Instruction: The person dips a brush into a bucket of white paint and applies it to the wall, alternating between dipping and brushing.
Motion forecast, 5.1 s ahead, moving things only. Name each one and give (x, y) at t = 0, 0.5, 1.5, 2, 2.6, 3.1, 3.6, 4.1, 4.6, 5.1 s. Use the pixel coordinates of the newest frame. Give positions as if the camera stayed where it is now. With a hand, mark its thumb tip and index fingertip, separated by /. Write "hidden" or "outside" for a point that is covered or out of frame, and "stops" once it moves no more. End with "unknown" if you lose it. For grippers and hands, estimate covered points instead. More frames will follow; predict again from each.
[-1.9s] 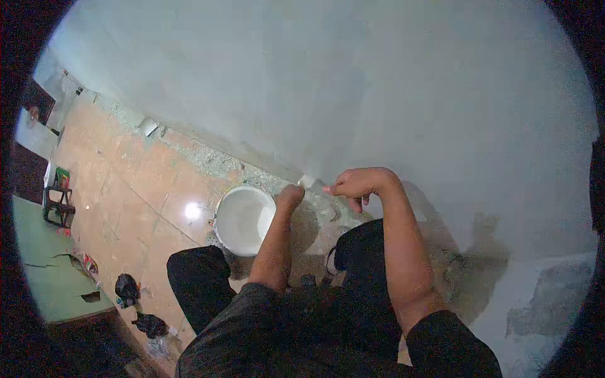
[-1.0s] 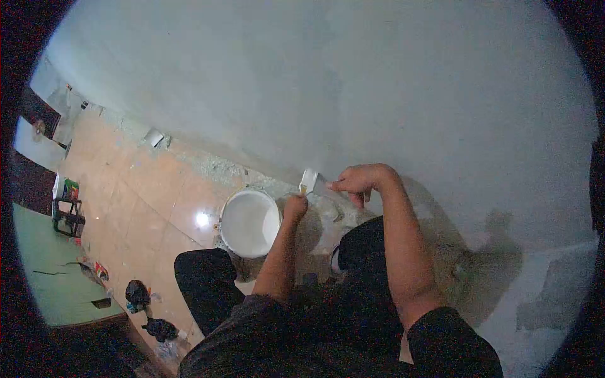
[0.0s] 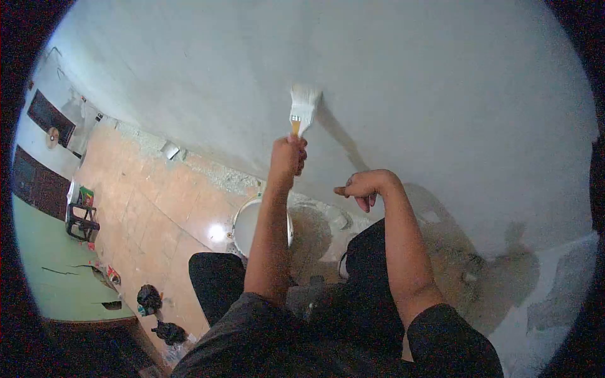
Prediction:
paintbrush with yellow handle: (300, 115) (321, 182) (316, 158) (305, 164) (284, 140) (296, 162) (266, 86) (306, 197) (268, 188) (235, 191)
left hand: (295, 129)/(304, 149) (315, 191)/(309, 201) (312, 169)/(319, 180) (298, 173)/(297, 187) (282, 151)/(290, 164) (290, 168)/(287, 183) (255, 109)/(270, 131) (303, 200)/(295, 207) (266, 202)/(275, 209) (243, 201)/(257, 206)
right hand: (336, 191)/(351, 196) (338, 191)/(350, 195) (342, 191)/(354, 199) (339, 189)/(352, 198) (338, 191)/(350, 198) (333, 192)/(346, 197) (334, 192)/(357, 203) (334, 194)/(356, 209) (286, 225)/(310, 229) (254, 213)/(258, 215)

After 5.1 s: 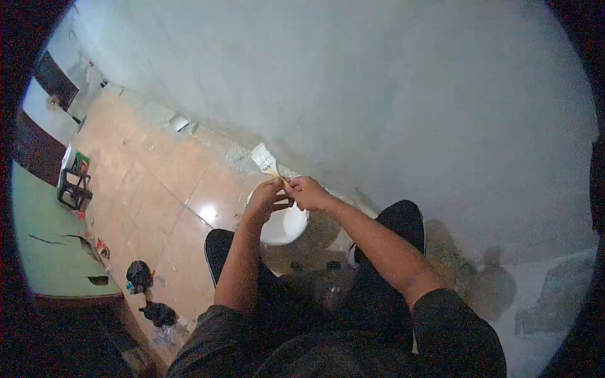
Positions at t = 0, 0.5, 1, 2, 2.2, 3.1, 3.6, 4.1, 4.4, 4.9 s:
paintbrush with yellow handle: (268, 165) (282, 195) (284, 216) (277, 225) (275, 227) (282, 231) (275, 226) (295, 220) (296, 222) (296, 228)
left hand: (278, 176)/(289, 183) (244, 204)/(243, 214) (237, 204)/(236, 212) (244, 199)/(242, 200) (242, 198)/(240, 200) (234, 202)/(233, 205) (237, 203)/(235, 205) (254, 212)/(250, 216) (261, 213)/(253, 220) (259, 210)/(254, 214)
right hand: (286, 190)/(288, 193) (301, 204)/(305, 208) (290, 215)/(296, 214) (285, 229)/(288, 227) (277, 226)/(283, 226) (292, 236)/(290, 234) (292, 230)/(292, 235) (303, 237)/(308, 230) (302, 237)/(306, 232) (297, 237)/(297, 231)

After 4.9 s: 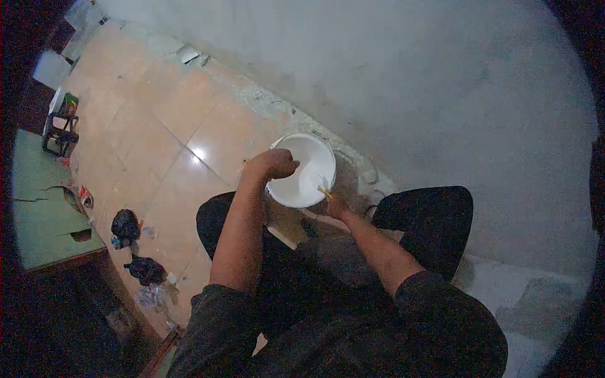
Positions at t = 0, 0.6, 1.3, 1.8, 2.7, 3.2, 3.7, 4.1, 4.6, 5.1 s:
paintbrush with yellow handle: (321, 187) (316, 171) (332, 115) (323, 123) (362, 110) (356, 115) (368, 107) (358, 132) (362, 109) (353, 118)
left hand: (298, 164)/(286, 168) (292, 157)/(281, 157) (332, 139)/(331, 157) (343, 144)/(346, 149) (357, 118)/(356, 130) (352, 123)/(348, 135) (356, 113)/(353, 126) (351, 142)/(344, 147) (353, 117)/(348, 131) (348, 127)/(343, 137)
right hand: (323, 198)/(321, 190) (319, 183)/(317, 183) (334, 154)/(343, 143) (360, 173)/(357, 154) (401, 139)/(406, 149) (392, 136)/(396, 145) (396, 136)/(401, 146) (394, 136)/(400, 146) (394, 136)/(400, 146) (394, 139)/(405, 152)

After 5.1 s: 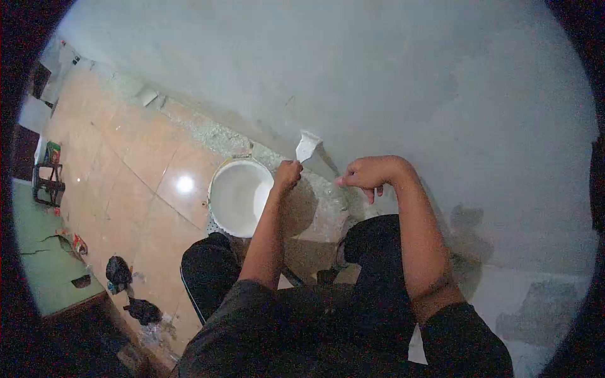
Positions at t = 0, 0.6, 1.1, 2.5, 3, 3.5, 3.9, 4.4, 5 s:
paintbrush with yellow handle: (305, 149) (299, 157) (274, 126) (286, 128) (284, 146) (279, 99) (302, 149) (305, 127) (309, 156)
left hand: (300, 161)/(298, 172) (295, 165)/(291, 168) (269, 140)/(274, 153) (277, 142)/(282, 154) (281, 152)/(275, 159) (269, 120)/(276, 140) (293, 161)/(292, 168) (292, 138)/(287, 158) (302, 167)/(300, 174)
right hand: (339, 181)/(359, 191) (319, 186)/(337, 188) (306, 187)/(326, 187) (314, 185)/(332, 188) (307, 183)/(325, 186) (308, 183)/(334, 193) (320, 184)/(336, 187) (324, 183)/(343, 186) (333, 186)/(348, 189)

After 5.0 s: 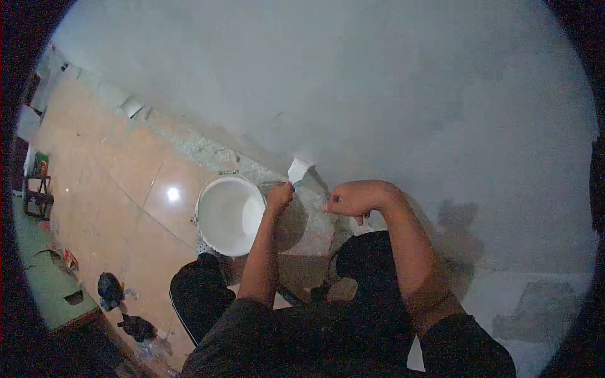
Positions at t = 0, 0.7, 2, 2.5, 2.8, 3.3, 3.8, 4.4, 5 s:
paintbrush with yellow handle: (298, 171) (303, 176) (306, 173) (295, 154) (299, 169) (293, 174) (292, 156) (231, 191) (224, 214)
left hand: (291, 184)/(288, 190) (295, 185)/(292, 195) (301, 181)/(294, 192) (283, 167)/(285, 183) (292, 180)/(294, 192) (288, 184)/(284, 189) (282, 173)/(282, 190) (232, 207)/(240, 213) (230, 238)/(229, 238)
right hand: (324, 210)/(340, 211) (318, 207)/(334, 207) (322, 204)/(346, 213) (316, 208)/(342, 217) (315, 208)/(341, 217) (307, 209)/(327, 209) (310, 223)/(338, 229) (284, 254)/(315, 252) (249, 233)/(281, 232)

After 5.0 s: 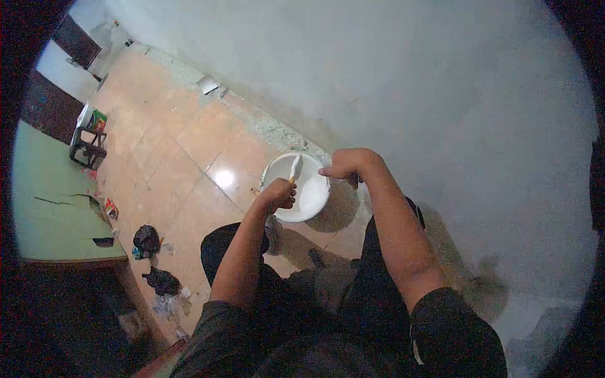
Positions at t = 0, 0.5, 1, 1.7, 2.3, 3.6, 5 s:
paintbrush with yellow handle: (295, 171) (300, 189) (309, 196) (316, 182) (311, 192) (307, 210) (343, 114)
left hand: (296, 192)/(295, 194) (296, 199)/(293, 200) (302, 196)/(300, 196) (315, 180)/(307, 182) (303, 204)/(301, 206) (325, 225)/(315, 224) (339, 121)/(340, 132)
right hand: (322, 175)/(347, 182) (338, 176)/(361, 182) (339, 178)/(353, 180) (333, 173)/(354, 180) (353, 175)/(375, 183) (366, 175)/(386, 184) (369, 163)/(386, 172)

